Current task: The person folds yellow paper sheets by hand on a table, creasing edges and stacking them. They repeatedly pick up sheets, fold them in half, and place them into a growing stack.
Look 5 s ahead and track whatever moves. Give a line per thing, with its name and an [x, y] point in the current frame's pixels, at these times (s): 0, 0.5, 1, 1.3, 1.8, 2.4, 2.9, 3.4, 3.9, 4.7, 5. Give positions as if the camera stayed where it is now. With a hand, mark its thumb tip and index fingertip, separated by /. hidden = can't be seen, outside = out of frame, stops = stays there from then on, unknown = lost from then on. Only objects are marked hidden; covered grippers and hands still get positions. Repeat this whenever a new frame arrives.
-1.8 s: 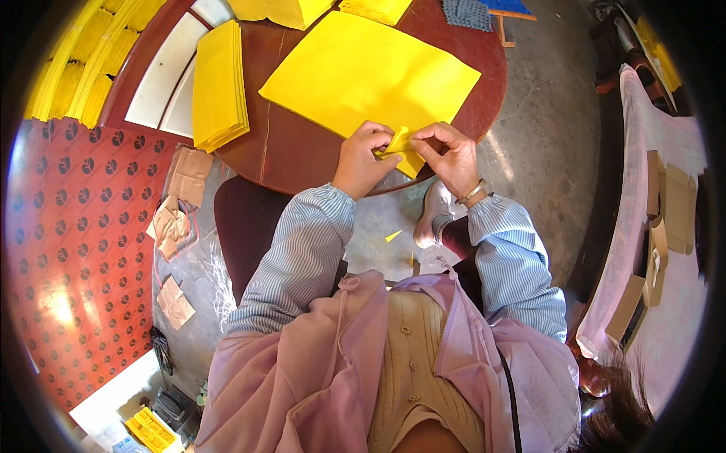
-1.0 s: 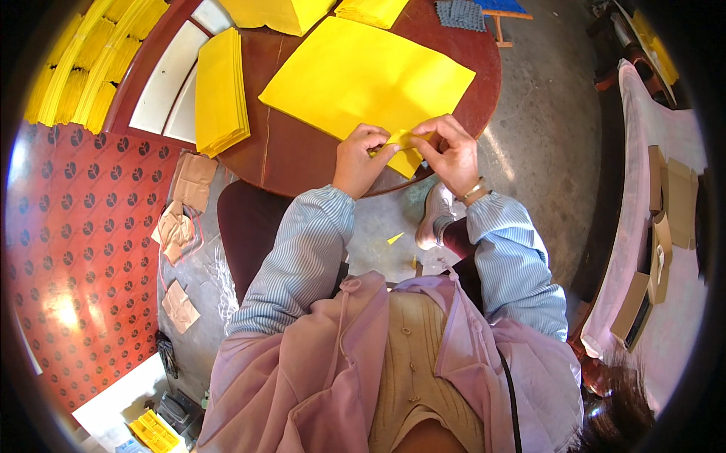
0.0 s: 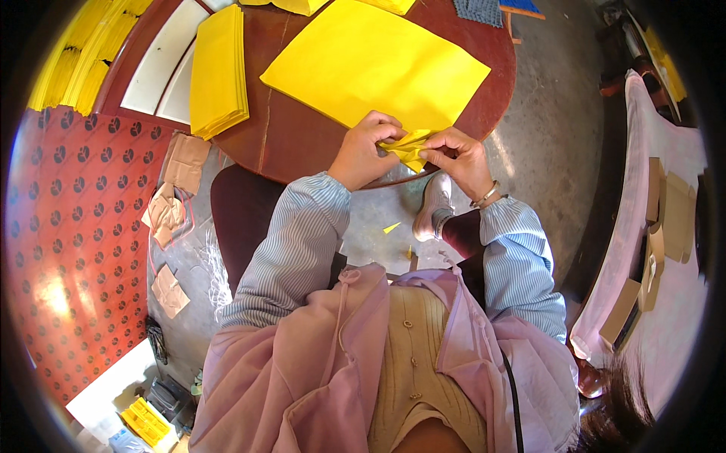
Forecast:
bunch of yellow paper sheets: [377, 71] [377, 71] [376, 72] [376, 71] [377, 71] [376, 71] [377, 72] [377, 71] [376, 71] [388, 86] [385, 119]
flat stack of yellow paper: [377, 76] [377, 76] [377, 76] [377, 76] [377, 76] [377, 76] [377, 76] [377, 76] [377, 76] [389, 81] [397, 48]
left hand: [400, 150]/[401, 137] [399, 139]/[395, 135] [402, 148]/[401, 138] [401, 140]/[396, 134] [401, 149]/[403, 138] [397, 145]/[399, 135] [400, 148]/[401, 136] [399, 142]/[397, 135] [402, 148]/[401, 138] [395, 123]/[401, 114] [299, 72]/[306, 75]
right hand: [422, 154]/[424, 148] [425, 158]/[426, 148] [423, 154]/[425, 145] [425, 158]/[427, 150] [423, 153]/[426, 148] [424, 154]/[426, 147] [423, 153]/[428, 145] [424, 155]/[426, 148] [426, 152]/[430, 141] [460, 163]/[454, 149] [471, 140]/[471, 134]

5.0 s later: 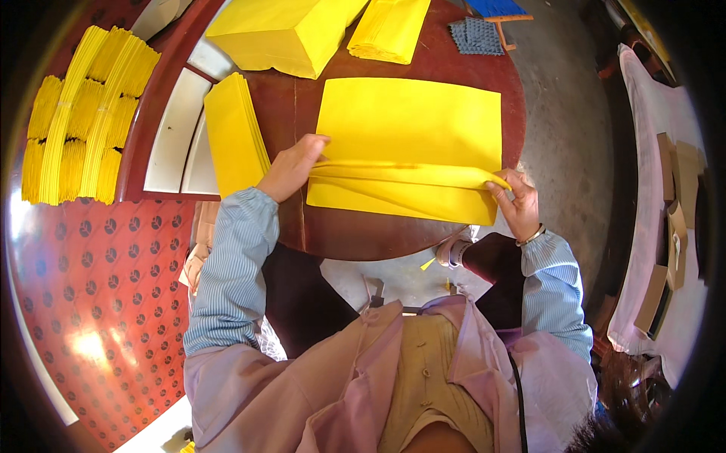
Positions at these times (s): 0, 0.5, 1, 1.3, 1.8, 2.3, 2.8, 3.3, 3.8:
bunch of yellow paper sheets: [408, 181] [403, 168] [406, 170] [405, 169] [414, 166] [412, 160] [412, 160] [400, 151] [400, 167]
left hand: [319, 146]/[324, 144] [325, 165]/[313, 136] [324, 158]/[306, 137] [325, 157]/[303, 134] [352, 150]/[348, 135] [397, 153]/[364, 116] [370, 146]/[333, 117] [386, 147]/[378, 140] [374, 151]/[387, 124]
right hand: [490, 186]/[489, 179] [492, 164]/[492, 162] [493, 164]/[501, 165] [490, 162]/[498, 164] [487, 158]/[495, 159] [396, 165]/[397, 134] [467, 164]/[477, 135] [457, 164]/[467, 134] [468, 127]/[475, 89]

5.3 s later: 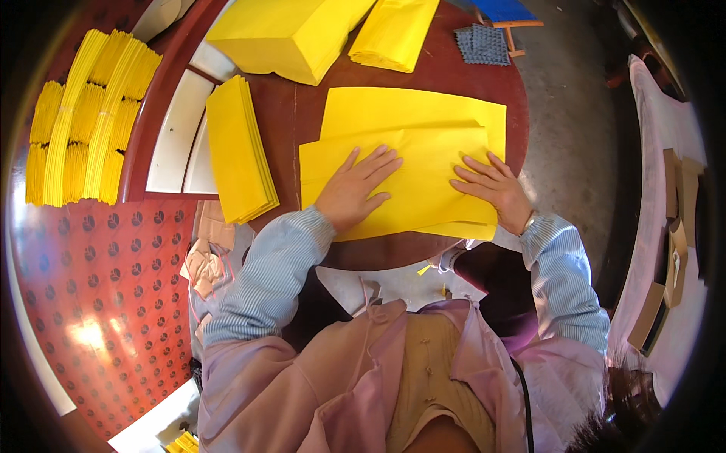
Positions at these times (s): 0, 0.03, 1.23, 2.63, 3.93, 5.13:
left hand: [385, 196]/[400, 161] [376, 199]/[391, 165] [325, 192]/[286, 163] [331, 197]/[300, 161] [326, 202]/[320, 172] [390, 165]/[355, 130]
right hand: [471, 203]/[455, 184] [470, 204]/[455, 184] [484, 168]/[500, 142] [501, 169]/[499, 162] [494, 174]/[493, 157] [413, 169]/[419, 134]

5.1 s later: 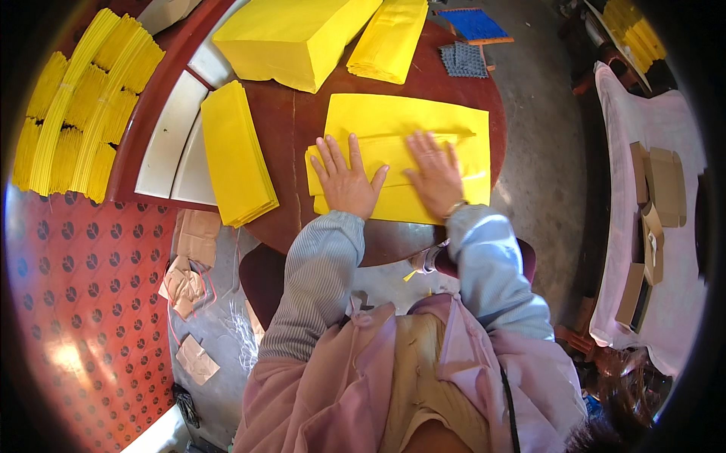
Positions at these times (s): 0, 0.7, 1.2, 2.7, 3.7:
bunch of yellow paper sheets: [397, 170] [390, 155] [393, 162] [395, 162] [401, 166]
left hand: [383, 168]/[350, 136] [376, 168]/[371, 163] [370, 172]/[360, 177] [342, 190]/[352, 183] [350, 201]/[359, 194]
right hand: [405, 171]/[410, 139] [397, 169]/[394, 157] [415, 181]/[419, 176] [434, 194]/[434, 183] [453, 206]/[449, 190]

